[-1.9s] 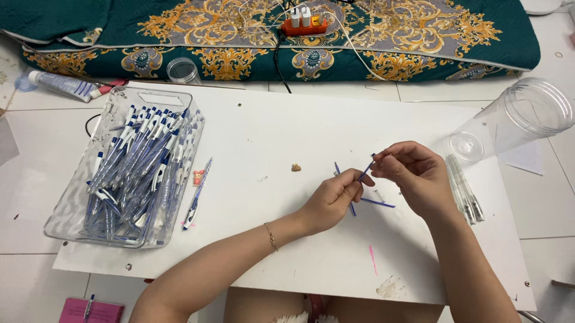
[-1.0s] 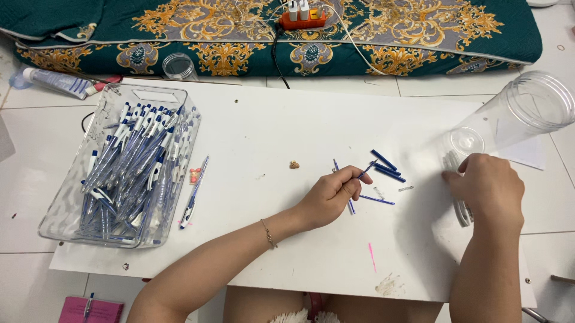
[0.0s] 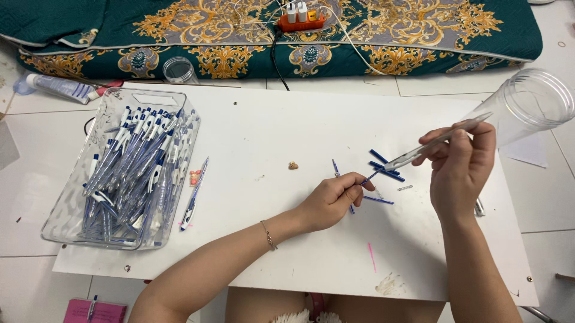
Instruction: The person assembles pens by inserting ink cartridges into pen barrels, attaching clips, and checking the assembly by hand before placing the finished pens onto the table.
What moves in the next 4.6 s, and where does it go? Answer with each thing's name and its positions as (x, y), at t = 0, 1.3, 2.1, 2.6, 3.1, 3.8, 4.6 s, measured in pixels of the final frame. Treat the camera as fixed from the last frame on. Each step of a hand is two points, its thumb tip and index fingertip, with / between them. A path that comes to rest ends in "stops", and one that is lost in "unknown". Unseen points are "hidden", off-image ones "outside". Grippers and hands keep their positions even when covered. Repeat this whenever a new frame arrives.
clear pen barrel with white clip: (438, 141) (294, 168) (319, 168) (318, 162) (309, 153) (332, 192) (332, 177)
dark blue pen plunger: (389, 175) (392, 166) (399, 146) (387, 138) (364, 116) (410, 221) (403, 163)
left hand: (357, 186)/(371, 193) (330, 172)/(330, 160) (353, 178)/(361, 170) (337, 162)/(351, 150) (330, 150)/(339, 141) (352, 207)/(355, 205) (352, 184)/(362, 174)
right hand: (460, 133)/(457, 131) (388, 168)/(391, 162) (390, 145)/(395, 147) (380, 141)/(380, 138) (359, 117)/(356, 115) (400, 234)/(396, 229) (409, 158)/(386, 156)

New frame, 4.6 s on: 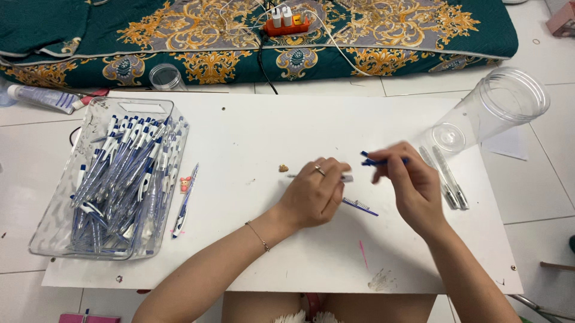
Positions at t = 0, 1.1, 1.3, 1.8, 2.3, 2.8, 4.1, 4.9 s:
thin blue ink cartridge: (316, 207) (316, 207) (316, 207) (316, 207) (316, 207) (316, 207) (318, 208) (326, 170)
clear pen barrel with white clip: (320, 178) (307, 164) (307, 163) (303, 161) (307, 165) (298, 158) hidden hidden
dark blue pen plunger: (386, 161) (363, 165) (362, 165) (354, 162) (350, 167) hidden hidden hidden
left hand: (339, 183)/(349, 174) (336, 168)/(335, 163) (336, 166)/(334, 161) (333, 165)/(332, 157) (336, 173)/(330, 161) (327, 162)/(333, 158) (299, 185)/(315, 183) (278, 181)/(315, 171)
right hand: (392, 156)/(371, 155) (362, 161)/(358, 164) (357, 163)/(352, 161) (357, 164)/(357, 155) (349, 168)/(349, 162) (346, 169)/(346, 158) (372, 174)/(374, 158) (387, 170)/(381, 166)

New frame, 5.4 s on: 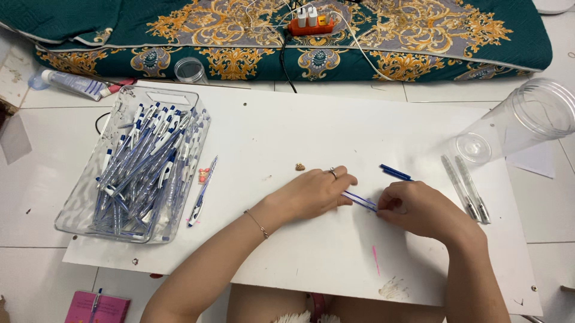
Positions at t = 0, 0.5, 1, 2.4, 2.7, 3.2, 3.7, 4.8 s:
thin blue ink cartridge: (354, 196) (361, 196) (326, 154) (324, 155) (325, 155) (347, 161) (387, 235) (385, 208)
clear pen barrel with white clip: (460, 188) (460, 188) (460, 188) (460, 188) (460, 188) (460, 188) (454, 176) (462, 228)
small metal spring: (374, 206) (379, 192) (349, 185) (347, 181) (349, 181) (360, 218) (371, 254) hidden
left hand: (350, 200)/(350, 184) (351, 193)/(344, 192) (320, 144)/(332, 153) (317, 146)/(328, 153) (318, 147)/(329, 155) (353, 169)/(362, 176) (382, 251)/(384, 257) (386, 226)/(389, 233)
right hand: (386, 214)/(386, 218) (384, 198)/(380, 198) (354, 190)/(347, 181) (351, 189)/(346, 181) (352, 187)/(347, 180) (355, 185)/(363, 172) (447, 178)/(465, 174) (455, 233)/(462, 234)

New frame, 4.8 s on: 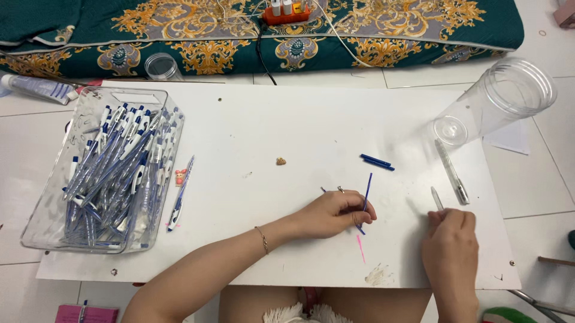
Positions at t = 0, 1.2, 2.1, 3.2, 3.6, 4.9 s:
thin blue ink cartridge: (367, 197) (317, 150) (288, 129) hidden hidden hidden
clear pen barrel with white clip: (443, 211) (392, 147) (347, 161) (287, 172) (300, 162) (290, 157)
dark blue pen plunger: (376, 160) (376, 160) (376, 160) (369, 167) (375, 152) (336, 163)
left hand: (369, 216)/(372, 221) (324, 150)/(324, 148) (300, 129)/(314, 127) (300, 134)/(303, 139) (312, 158)/(316, 156) (324, 156)/(322, 162)
right hand: (436, 216)/(443, 217) (410, 147)/(390, 148) (358, 164)/(338, 165) (376, 169)/(374, 167) (384, 154)/(387, 165) (347, 163)/(349, 147)

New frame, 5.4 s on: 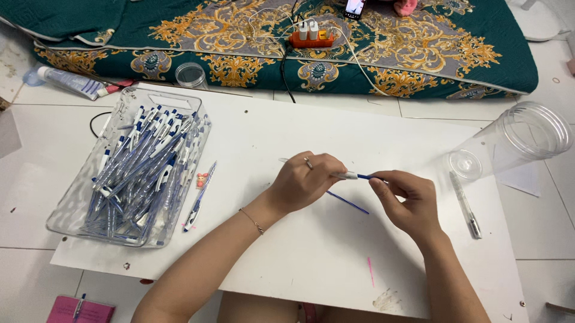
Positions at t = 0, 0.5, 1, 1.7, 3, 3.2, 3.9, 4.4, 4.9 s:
thin blue ink cartridge: (346, 201) (346, 201) (346, 201) (346, 201) (348, 173) (331, 156) (329, 161) (329, 160) (341, 165)
clear pen barrel with white clip: (319, 169) (322, 173) (323, 177) (149, 129) hidden hidden hidden hidden hidden
small metal spring: hidden hidden hidden hidden (375, 176) (362, 178) (343, 189) (343, 188) hidden
left hand: (347, 173)/(344, 171) (346, 178)/(346, 175) (347, 187)/(344, 173) (167, 142)/(144, 118) (335, 178)/(339, 178) (327, 154)/(335, 155) (322, 157)/(329, 158) (322, 155)/(330, 157) (344, 169)/(350, 173)
right hand: (374, 178)/(370, 176) (364, 181)/(356, 173) (365, 187)/(358, 176) (402, 180)/(393, 167) (380, 179)/(375, 161) (367, 183)/(374, 156) (349, 197)/(354, 169) (348, 198)/(353, 170) (351, 195)/(359, 168)

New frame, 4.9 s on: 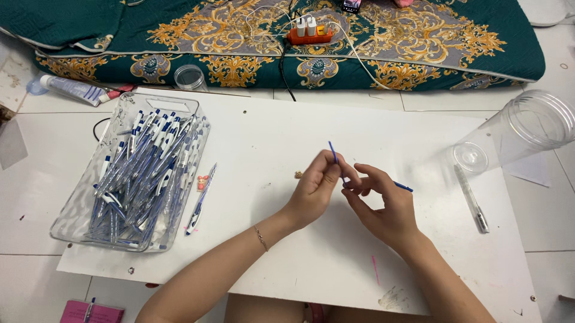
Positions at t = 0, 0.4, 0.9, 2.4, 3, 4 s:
thin blue ink cartridge: (337, 164) (363, 164) (375, 183) (357, 175) (304, 113) (317, 123)
clear pen barrel with white clip: (471, 198) (471, 198) (461, 181) (433, 155) (324, 205) (328, 209)
dark blue pen plunger: (401, 186) (395, 203) (391, 219) (324, 168) (321, 144) (330, 163)
left hand: (341, 168)/(348, 171) (357, 182)/(362, 177) (370, 209)/(374, 207) (334, 176)/(331, 178) (319, 134)/(322, 134) (332, 149)/(336, 152)
right hand: (350, 194)/(357, 166) (356, 188)/(367, 162) (454, 189)/(475, 193) (432, 149)/(433, 143) (319, 239)/(315, 219) (322, 230)/(321, 217)

